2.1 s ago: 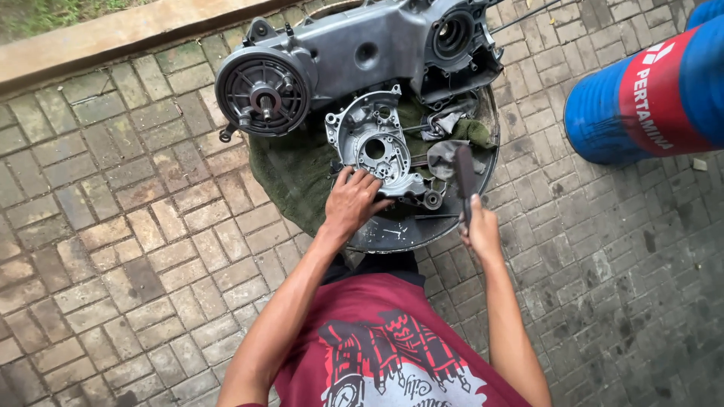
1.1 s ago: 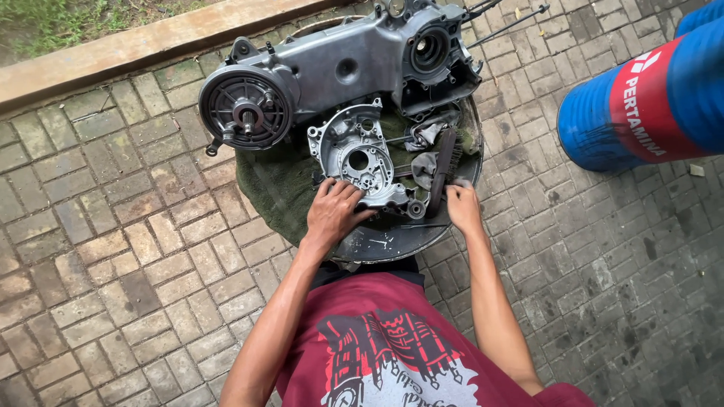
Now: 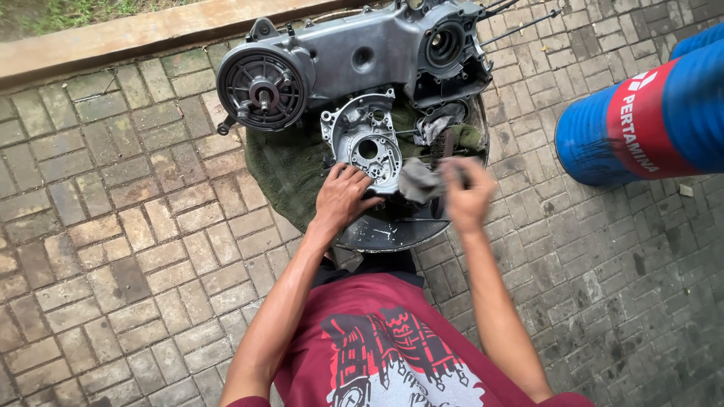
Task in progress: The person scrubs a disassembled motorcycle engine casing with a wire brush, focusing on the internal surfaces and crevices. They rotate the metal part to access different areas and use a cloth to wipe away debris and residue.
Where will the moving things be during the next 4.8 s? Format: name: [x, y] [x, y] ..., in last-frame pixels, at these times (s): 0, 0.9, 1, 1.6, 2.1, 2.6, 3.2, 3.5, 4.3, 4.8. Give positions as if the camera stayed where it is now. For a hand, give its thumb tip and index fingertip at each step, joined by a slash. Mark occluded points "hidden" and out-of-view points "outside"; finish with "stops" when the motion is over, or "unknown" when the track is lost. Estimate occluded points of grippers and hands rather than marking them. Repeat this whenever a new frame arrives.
small grey wiping rag: [420, 181] [395, 181] [400, 181] [387, 185] [426, 240] [404, 257] [414, 256] [432, 241] [419, 188] [386, 188]
left hand: [379, 201]/[370, 185] [378, 201]/[370, 186] [379, 200]/[371, 185] [380, 201]/[368, 187] [378, 203]/[368, 186] [395, 247]/[397, 242] [387, 232]/[388, 235] [399, 233]/[396, 233] [339, 187]/[331, 167] [340, 175]/[336, 149]
right hand: [448, 160]/[444, 161] [396, 197]/[393, 179] [397, 196]/[392, 177] [402, 205]/[402, 177] [435, 236]/[433, 229] [411, 240]/[419, 252] [427, 246]/[425, 246] [458, 227]/[447, 230] [407, 212]/[407, 211] [365, 217]/[366, 214]

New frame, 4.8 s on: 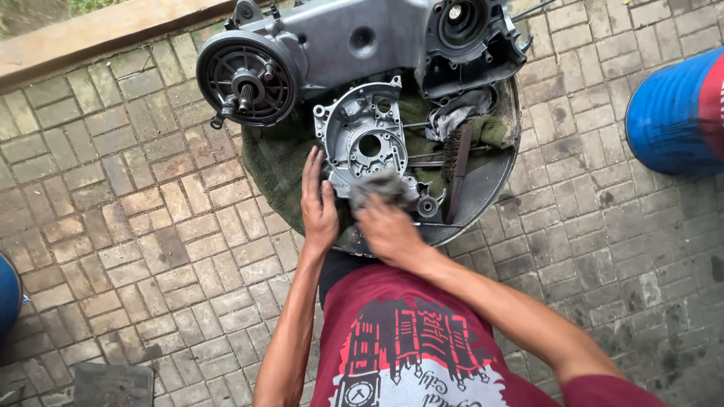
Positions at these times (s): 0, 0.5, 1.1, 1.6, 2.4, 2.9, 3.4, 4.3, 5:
wire brush with dark wooden handle: [458, 170] [458, 170] [458, 170] [458, 170] [458, 170] [458, 170] [458, 170] [470, 183] [368, 196]
small grey wiping rag: [381, 191] [414, 183] [407, 185] [382, 186] [380, 198] [325, 175] [486, 170] stops
left hand: [324, 180]/[320, 151] [314, 180]/[307, 149] [313, 181]/[296, 151] [309, 182]/[295, 153] [307, 184]/[299, 157] [309, 185]/[300, 159] [308, 185]/[300, 158] [327, 205]/[314, 181] [329, 207]/[316, 186]
right hand: [357, 222]/[359, 218] [401, 216]/[408, 209] [393, 223]/[397, 214] [357, 235]/[357, 207] [379, 252]/[370, 219] [336, 195]/[322, 179] [490, 179]/[487, 169] [466, 208]/[461, 201] [380, 215]/[389, 203]

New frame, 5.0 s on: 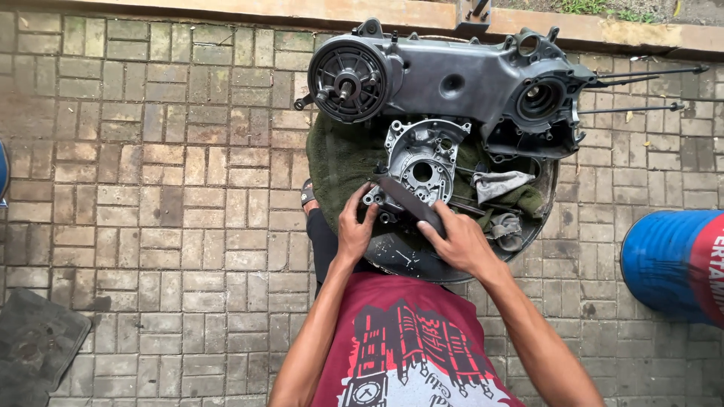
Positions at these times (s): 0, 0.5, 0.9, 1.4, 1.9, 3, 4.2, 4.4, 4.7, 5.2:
wire brush with dark wooden handle: [414, 206] [410, 199] [404, 197] [384, 178] [386, 184] [451, 191] [405, 195] [403, 199] [396, 162] [391, 209]
left hand: [376, 203]/[368, 183] [409, 207]/[376, 180] [406, 207]/[378, 183] [380, 200]/[377, 191] [380, 201]/[379, 190] [381, 201]/[379, 183] [379, 196]/[373, 182] [375, 183]/[374, 165] [373, 181]/[381, 180] [369, 176]/[381, 177]
right hand: [421, 225]/[431, 218] [418, 207]/[434, 210] [411, 206]/[426, 207] [390, 188]/[408, 193] [392, 193]/[411, 200] [460, 204]/[464, 211] [407, 210]/[394, 221] [404, 219]/[388, 236] [396, 178]/[380, 204] [386, 225]/[361, 247]

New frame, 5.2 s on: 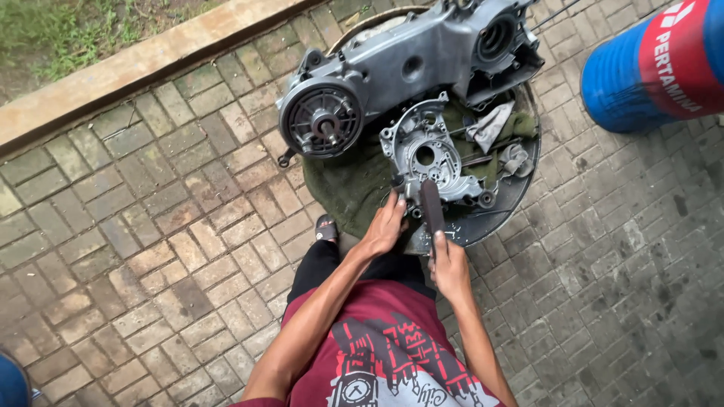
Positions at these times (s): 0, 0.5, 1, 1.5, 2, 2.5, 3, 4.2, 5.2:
wire brush with dark wooden handle: [433, 217] [424, 184] [423, 205] [430, 206] [414, 177] [414, 196] [419, 230] [430, 225] [416, 218]
left hand: [402, 203]/[405, 193] [399, 207]/[400, 191] [396, 206]/[397, 194] [395, 205]/[395, 193] [399, 202]/[398, 191] [375, 190]/[388, 187] [399, 173]/[385, 188] [393, 174]/[390, 189] [391, 173]/[392, 191]
right hand: [440, 234]/[428, 262] [433, 195]/[427, 229] [432, 218]/[422, 257] [439, 221]/[427, 254] [421, 193]/[415, 226] [422, 213]/[413, 243] [424, 248]/[412, 273] [437, 240]/[419, 266] [425, 234]/[412, 265]

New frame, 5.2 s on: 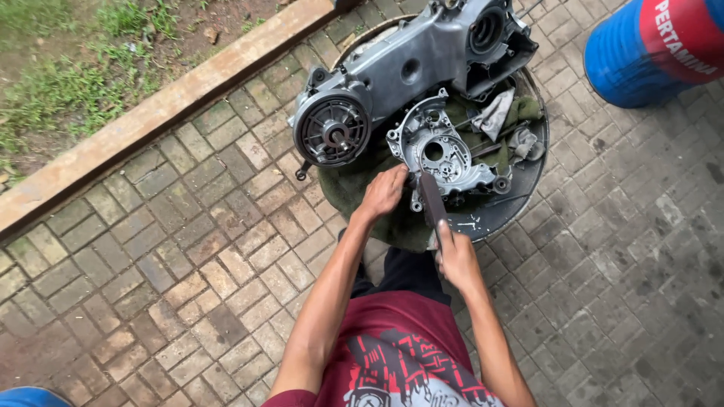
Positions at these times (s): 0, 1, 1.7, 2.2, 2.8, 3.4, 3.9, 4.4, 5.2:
wire brush with dark wooden handle: [433, 207] [424, 170] [430, 172] [441, 183] [445, 192] [484, 221] [496, 172] [443, 182] [457, 198]
right hand: [445, 222]/[436, 253] [433, 185]/[430, 217] [443, 185]/[436, 218] [453, 197]/[447, 230] [458, 206]/[447, 239] [491, 242]/[473, 256] [512, 187]/[496, 208] [461, 197]/[460, 220] [469, 214]/[468, 245]

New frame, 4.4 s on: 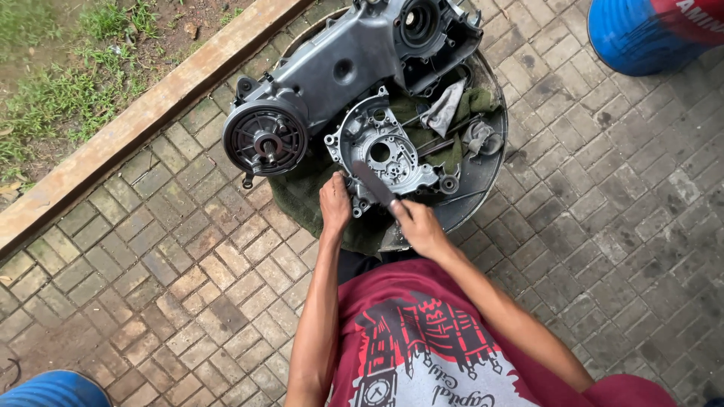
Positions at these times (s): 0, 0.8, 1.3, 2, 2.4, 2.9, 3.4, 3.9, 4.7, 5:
wire brush with dark wooden handle: [378, 189] [389, 206] [375, 189] [380, 217] [444, 157] [425, 140] [429, 156] stops
small grey wiping rag: [482, 138] [482, 138] [482, 138] [482, 138] [482, 138] [482, 138] [476, 142] [528, 152] [365, 198] [393, 201]
left hand: [334, 175]/[346, 192] [336, 171]/[344, 186] [337, 172]/[339, 191] [336, 172]/[338, 191] [335, 175]/[337, 194] [335, 173]/[343, 178] [335, 176]/[346, 186] [333, 176]/[340, 184] [335, 170]/[344, 177] [338, 170]/[348, 178]
right hand: [395, 204]/[397, 226] [402, 222]/[404, 252] [385, 207]/[384, 238] [391, 233]/[383, 263] [459, 172]/[450, 195] [436, 156]/[439, 153] [478, 160]/[477, 129] [539, 145]/[548, 148] [383, 231]/[367, 205] [398, 235]/[387, 210]

